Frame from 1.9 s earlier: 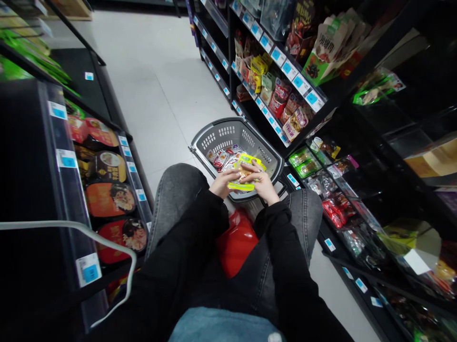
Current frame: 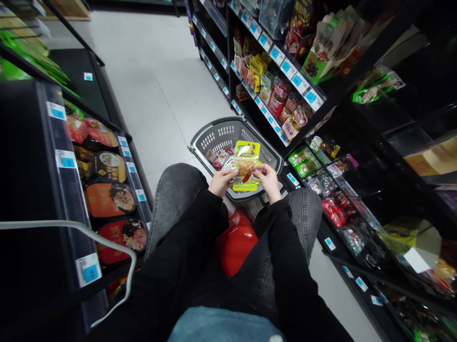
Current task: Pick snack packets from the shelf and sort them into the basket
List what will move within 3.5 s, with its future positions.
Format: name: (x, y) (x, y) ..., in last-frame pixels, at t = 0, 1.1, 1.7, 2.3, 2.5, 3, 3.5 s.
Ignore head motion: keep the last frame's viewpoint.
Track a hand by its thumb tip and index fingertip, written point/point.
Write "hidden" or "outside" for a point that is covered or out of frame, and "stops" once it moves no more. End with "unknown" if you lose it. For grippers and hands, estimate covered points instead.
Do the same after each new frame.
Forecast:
left hand: (240, 170)/(242, 171) (243, 174)/(241, 174) (249, 176)/(246, 176) (249, 176)/(246, 177) (250, 177)/(246, 177) (253, 181)/(250, 180) (253, 182)/(249, 183)

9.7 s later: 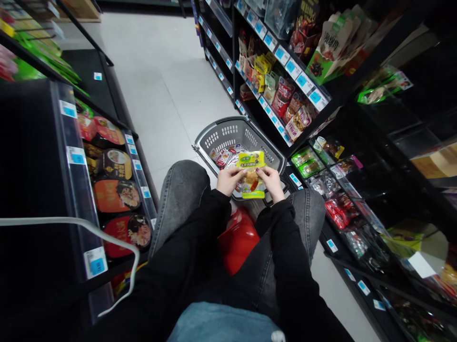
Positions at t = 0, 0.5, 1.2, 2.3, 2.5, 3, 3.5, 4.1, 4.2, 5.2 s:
left hand: (249, 171)/(246, 173) (247, 170)/(246, 174) (253, 179)/(248, 183) (253, 179)/(247, 183) (254, 179)/(247, 183) (254, 179)/(246, 183) (253, 178)/(247, 183) (255, 179)/(246, 184) (253, 178)/(247, 173) (253, 174)/(256, 172)

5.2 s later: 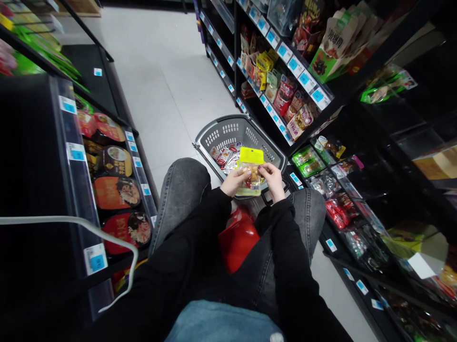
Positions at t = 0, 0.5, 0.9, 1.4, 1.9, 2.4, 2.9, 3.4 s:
left hand: (254, 173)/(256, 171) (253, 173)/(254, 169) (254, 172)/(254, 172) (259, 187)/(256, 181) (259, 187)/(257, 181) (259, 189)/(256, 183) (259, 185)/(258, 180) (256, 176)/(254, 176)

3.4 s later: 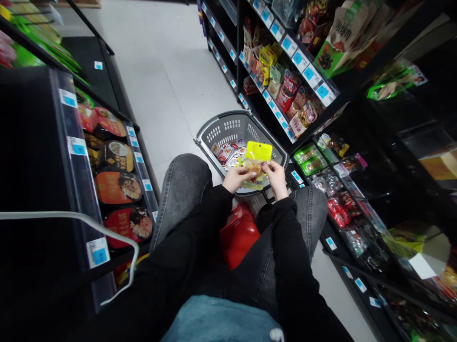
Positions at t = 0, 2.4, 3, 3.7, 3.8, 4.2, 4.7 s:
yellow snack packet with clear window: hidden hidden (367, 222) (253, 184) (255, 185) (257, 185) (259, 183)
left hand: (257, 173)/(256, 173) (256, 192)/(254, 191) (276, 190)/(270, 192) (257, 189)/(252, 188) unknown

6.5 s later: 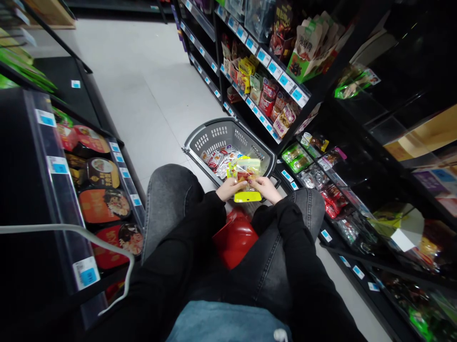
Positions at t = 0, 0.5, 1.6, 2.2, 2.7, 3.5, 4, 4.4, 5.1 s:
yellow snack packet with clear window: (248, 181) (248, 181) (247, 189) (247, 190) (246, 193) (246, 175) (246, 167) (246, 173) (249, 174)
left hand: (249, 182)/(243, 192) (249, 184)/(243, 191) (250, 183)/(246, 187) (250, 183)/(245, 188) (249, 182)/(243, 189) (245, 179)/(245, 186) (247, 182)/(247, 180) (249, 190)/(246, 187) (249, 192)/(248, 189)
right hand: (246, 181)/(249, 188) (247, 182)/(243, 185) (247, 182)/(244, 182) (247, 183)/(244, 184) (250, 179)/(246, 183) (257, 179)/(246, 172) (254, 174)/(251, 178) (246, 188)/(248, 186) (245, 187)/(247, 188)

